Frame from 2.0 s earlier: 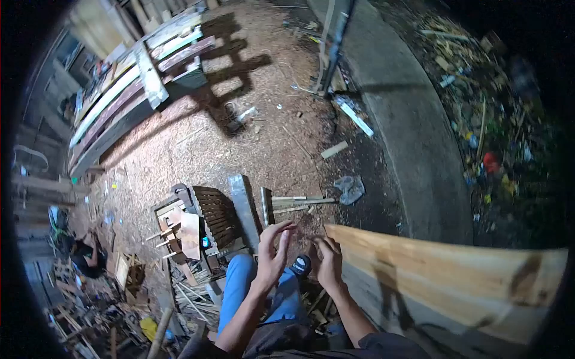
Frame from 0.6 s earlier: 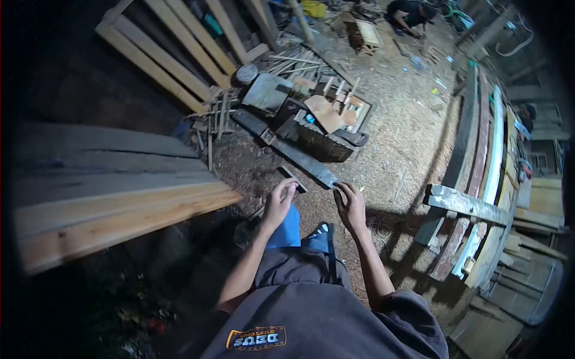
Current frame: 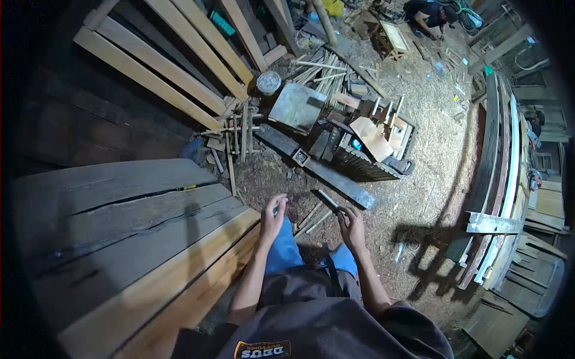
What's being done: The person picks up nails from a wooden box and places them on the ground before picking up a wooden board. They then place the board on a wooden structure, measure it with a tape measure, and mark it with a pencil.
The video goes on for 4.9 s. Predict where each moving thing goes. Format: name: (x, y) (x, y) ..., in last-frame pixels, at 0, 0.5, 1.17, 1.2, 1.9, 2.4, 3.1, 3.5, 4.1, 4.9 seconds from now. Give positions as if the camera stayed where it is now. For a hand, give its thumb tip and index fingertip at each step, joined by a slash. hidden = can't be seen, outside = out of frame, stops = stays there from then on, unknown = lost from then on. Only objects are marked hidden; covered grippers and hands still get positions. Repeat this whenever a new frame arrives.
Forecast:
handful of small metal nails: hidden hidden (288, 170) (288, 170) hidden hidden (287, 169) (297, 156) (295, 157) hidden
left hand: (284, 198)/(286, 194) (277, 160)/(276, 156) (283, 165)/(282, 157) (283, 166)/(283, 158) (281, 169)/(281, 160) (282, 171)/(282, 163) (286, 174)/(284, 160) (296, 164)/(296, 157) (291, 158)/(291, 157) (285, 163)/(284, 162)
right hand: (338, 215)/(339, 207) (303, 165)/(301, 158) (293, 168)/(293, 164) (294, 169)/(293, 165) (290, 168)/(287, 159) (291, 172)/(288, 166) (290, 173)/(287, 167) (299, 163)/(298, 157) (301, 161)/(301, 155) (297, 169)/(297, 164)

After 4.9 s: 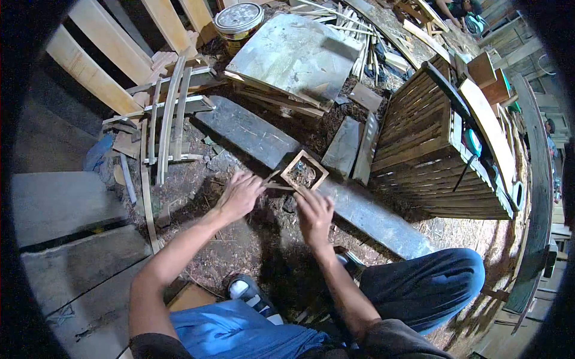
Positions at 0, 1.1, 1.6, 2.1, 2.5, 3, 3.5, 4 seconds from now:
left hand: (262, 189)/(259, 187) (263, 198)/(264, 183) (261, 206)/(262, 193) (252, 218)/(252, 209) (263, 221)/(263, 212) (272, 222)/(273, 211) (270, 211)/(278, 200) (269, 199)/(269, 198)
right hand: (295, 207)/(296, 192) (315, 176)/(316, 171) (311, 179)/(315, 172) (270, 237)/(267, 228) (277, 237)/(272, 231) (290, 217)/(290, 204) (294, 210)/(290, 201) (300, 218)/(295, 205)

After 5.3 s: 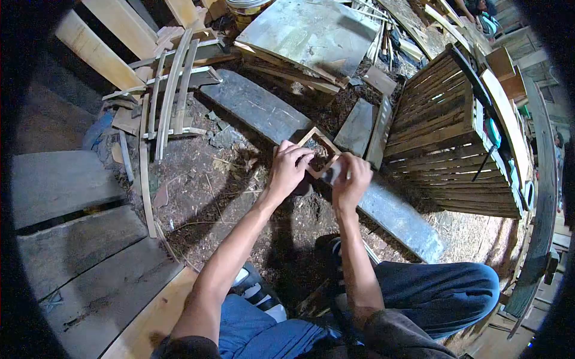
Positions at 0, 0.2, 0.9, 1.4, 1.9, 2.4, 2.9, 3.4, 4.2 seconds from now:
left hand: (311, 157)/(311, 151) (312, 156)/(311, 150) (267, 180)/(268, 175) (261, 177)/(264, 172) (274, 156)/(278, 153) (286, 167)/(289, 162) (271, 198)/(273, 189) (271, 196)/(276, 188) (270, 193)/(269, 191)
right hand: (343, 169)/(343, 153) (358, 176)/(364, 167) (284, 197)/(280, 187) (287, 197)/(282, 187) (323, 166)/(320, 151) (326, 187)/(325, 180) (296, 208)/(293, 198) (289, 199)/(288, 189) (288, 198)/(289, 194)

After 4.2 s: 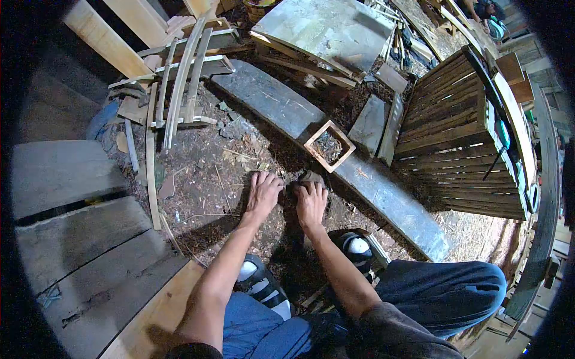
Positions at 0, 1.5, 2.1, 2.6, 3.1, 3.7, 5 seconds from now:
left hand: (281, 186)/(280, 184) (322, 152)/(318, 149) (282, 189)/(284, 177) (284, 185)/(283, 176) (282, 174)/(284, 168) (289, 173)/(292, 168) (354, 185)/(365, 180)
right hand: (299, 192)/(300, 188) (338, 145)/(344, 138) (300, 189)/(301, 182) (298, 191)/(297, 183) (305, 191)/(304, 185) (307, 191)/(308, 179) (379, 198)/(379, 198)

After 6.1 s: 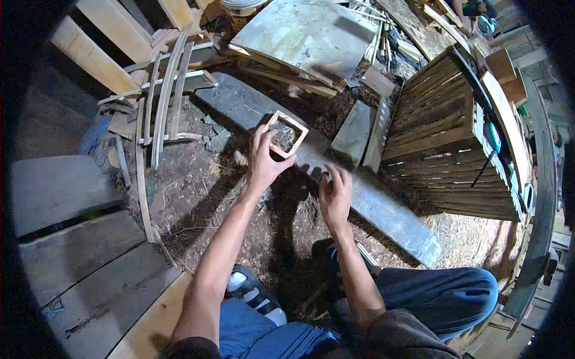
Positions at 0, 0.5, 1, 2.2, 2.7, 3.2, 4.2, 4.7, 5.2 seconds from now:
left hand: (291, 157)/(275, 129) (269, 188)/(265, 172) (268, 189)/(268, 175) (267, 189)/(271, 185) (262, 158)/(259, 155) (285, 151)/(283, 147) (268, 150)/(266, 146) (268, 177)/(266, 170) (273, 174)/(274, 167)
right hand: (323, 179)/(328, 165) (290, 191)/(292, 175) (287, 194)/(284, 183) (295, 192)/(300, 189) (298, 151)/(298, 136) (300, 161)/(302, 148) (291, 145)/(293, 140) (283, 190)/(282, 176) (283, 185)/(284, 176)

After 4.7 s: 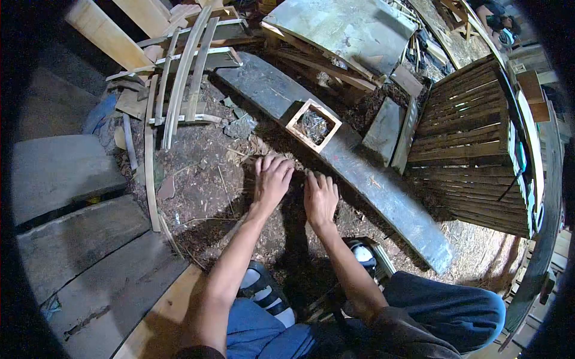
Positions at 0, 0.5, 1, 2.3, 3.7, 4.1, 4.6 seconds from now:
left hand: (291, 169)/(290, 162) (295, 166)/(297, 158) (292, 172)/(290, 171) (289, 168)/(288, 164) (303, 148)/(299, 145) (290, 137)/(289, 130) (271, 148)/(267, 139)
right hand: (307, 185)/(308, 169) (305, 178)/(306, 169) (304, 191)/(302, 184) (306, 167)/(310, 166) (326, 145)/(326, 135) (314, 179)/(316, 165) (295, 160)/(296, 157)

